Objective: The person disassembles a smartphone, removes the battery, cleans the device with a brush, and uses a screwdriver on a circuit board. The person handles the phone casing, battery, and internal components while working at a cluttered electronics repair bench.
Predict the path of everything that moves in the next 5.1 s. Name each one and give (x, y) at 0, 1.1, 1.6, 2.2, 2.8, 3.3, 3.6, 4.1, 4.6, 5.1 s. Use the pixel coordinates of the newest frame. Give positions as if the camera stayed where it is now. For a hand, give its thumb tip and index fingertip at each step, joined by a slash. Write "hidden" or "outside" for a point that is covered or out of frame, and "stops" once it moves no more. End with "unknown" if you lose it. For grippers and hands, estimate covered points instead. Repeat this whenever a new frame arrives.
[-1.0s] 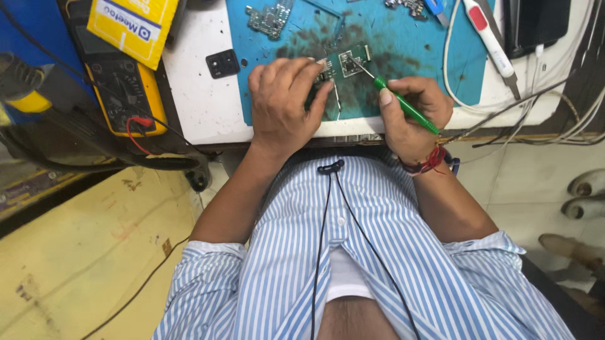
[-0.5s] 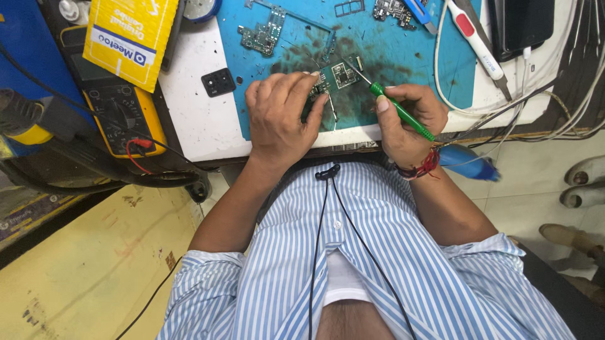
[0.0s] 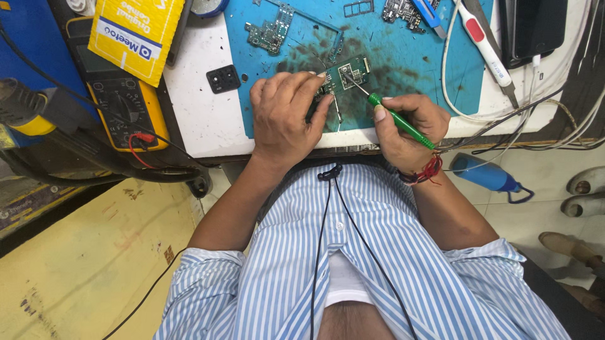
green-handled screwdriver: (390, 112) (375, 123) stops
right hand: (382, 107)/(390, 102) (365, 117)/(373, 112) stops

